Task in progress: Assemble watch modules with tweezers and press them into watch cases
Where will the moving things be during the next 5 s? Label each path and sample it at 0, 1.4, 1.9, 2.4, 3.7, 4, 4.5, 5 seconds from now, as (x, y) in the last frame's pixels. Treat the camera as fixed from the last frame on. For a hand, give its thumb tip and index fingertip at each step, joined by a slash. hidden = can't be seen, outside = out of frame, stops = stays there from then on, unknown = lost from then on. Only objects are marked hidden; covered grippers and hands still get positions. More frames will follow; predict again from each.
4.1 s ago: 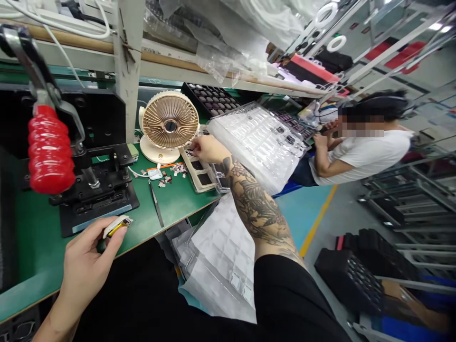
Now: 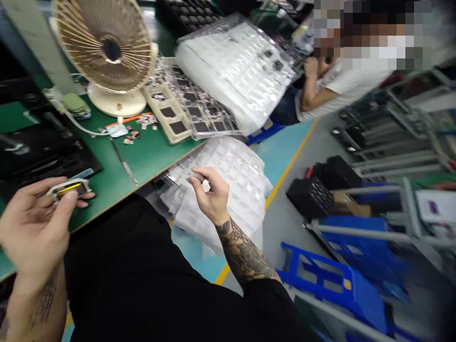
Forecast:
cream watch case: (69, 190) (41, 187) (27, 183) (13, 215) (24, 164) (24, 164) hidden hidden
watch back cover: (196, 177) (53, 183) hidden hidden hidden hidden hidden hidden
left hand: (86, 191)/(65, 176) (55, 191)/(49, 174) (49, 187)/(40, 166) (42, 218)/(16, 200) outside outside outside (27, 204)/(15, 187)
right hand: (194, 178)/(193, 170) (62, 180)/(53, 180) unknown

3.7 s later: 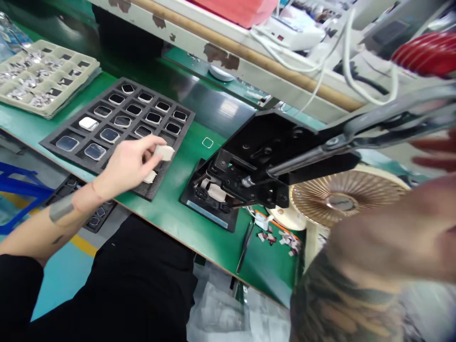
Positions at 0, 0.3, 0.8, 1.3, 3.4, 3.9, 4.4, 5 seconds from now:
metal tweezers: (245, 247) (245, 247) (245, 247) (264, 261) (240, 242) (242, 237) stops
cream watch case: (165, 152) (159, 157) (155, 156) stops
cream watch case: (173, 127) (173, 127) (176, 123) (197, 208) (216, 225) hidden hidden (220, 221)
watch back cover: hidden hidden hidden hidden hidden outside outside (222, 222)
left hand: (165, 158)/(168, 147) (157, 157)/(159, 153) (174, 127)/(173, 123) (209, 222)/(211, 206) (223, 232)/(219, 223) unknown

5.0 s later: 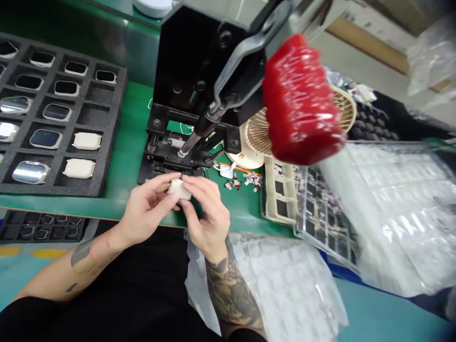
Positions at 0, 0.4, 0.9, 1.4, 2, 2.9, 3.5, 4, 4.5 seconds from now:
cream watch case: (178, 189) (183, 193) (177, 188) (161, 197) (165, 191) (171, 198) (176, 197) (168, 189) (168, 192)
left hand: (180, 195)/(183, 175) (182, 198)/(187, 186) (178, 189)/(179, 171) (168, 205)/(165, 184) (169, 205)/(169, 177) (179, 206)/(172, 186) (177, 202)/(182, 195) (172, 195)/(170, 181) (172, 193)/(176, 184)
right hand: (184, 200)/(182, 186) (193, 196)/(189, 191) (205, 176)/(213, 151) (233, 180)/(232, 145) (206, 188)/(199, 186) (287, 171)/(279, 165) (265, 199)/(267, 198) (183, 193)/(185, 194) (178, 195)/(178, 181)

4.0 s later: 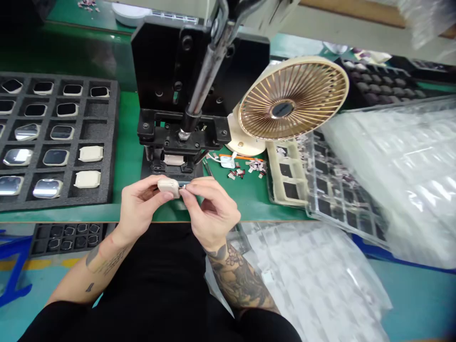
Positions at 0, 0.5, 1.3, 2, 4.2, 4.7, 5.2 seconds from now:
metal tweezers: (207, 169) hidden hidden hidden (247, 206) (220, 206) (216, 208)
cream watch case: (174, 159) (174, 159) (170, 159) (208, 180) (94, 132) stops
cream watch case: (169, 187) (169, 190) (154, 200) hidden hidden hidden hidden
cream watch case: (99, 91) (99, 91) (99, 91) (99, 91) (132, 192) (179, 184) (176, 185)
left hand: (173, 193)/(170, 180) (173, 191)/(176, 182) (160, 211)/(159, 189) (186, 189)/(186, 163) (147, 193)/(138, 166) (186, 190)/(185, 174) (184, 188)/(183, 174)
right hand: (183, 189)/(184, 189) (177, 191)/(177, 179) (177, 167)/(164, 154) (214, 191)/(206, 172) (239, 199)/(242, 183) (205, 201)/(202, 191) (215, 203)/(208, 198)

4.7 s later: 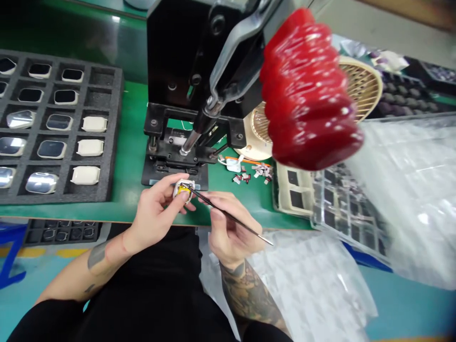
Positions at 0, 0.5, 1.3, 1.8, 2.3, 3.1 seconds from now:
metal tweezers: (228, 216) (224, 217) (445, 262) (222, 196) stops
cream watch case: (184, 189) (182, 189) (182, 194) (185, 197) (187, 197) (195, 203)
left hand: (190, 194)/(190, 177) (189, 193)/(188, 176) (192, 197)/(190, 185) (192, 201)/(191, 192) (194, 201)/(188, 189) (199, 209)/(204, 203)
right hand: (210, 208)/(210, 199) (222, 212)/(215, 206) (420, 224)/(427, 212) (319, 164)/(304, 158) (318, 142)/(311, 142) (217, 205)/(216, 202)

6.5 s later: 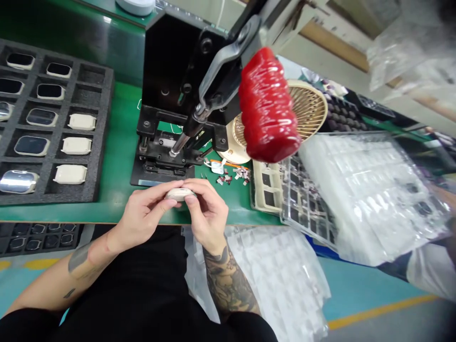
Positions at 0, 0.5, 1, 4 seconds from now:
metal tweezers: (204, 177) (204, 177) (204, 177) (260, 219)
press lever with red handle: (268, 106) hidden hidden (233, 108)
cream watch case: (180, 194) (176, 185) (154, 198) hidden
left hand: (176, 199)/(183, 181) (179, 197)/(181, 174) (158, 208)/(159, 190) unknown

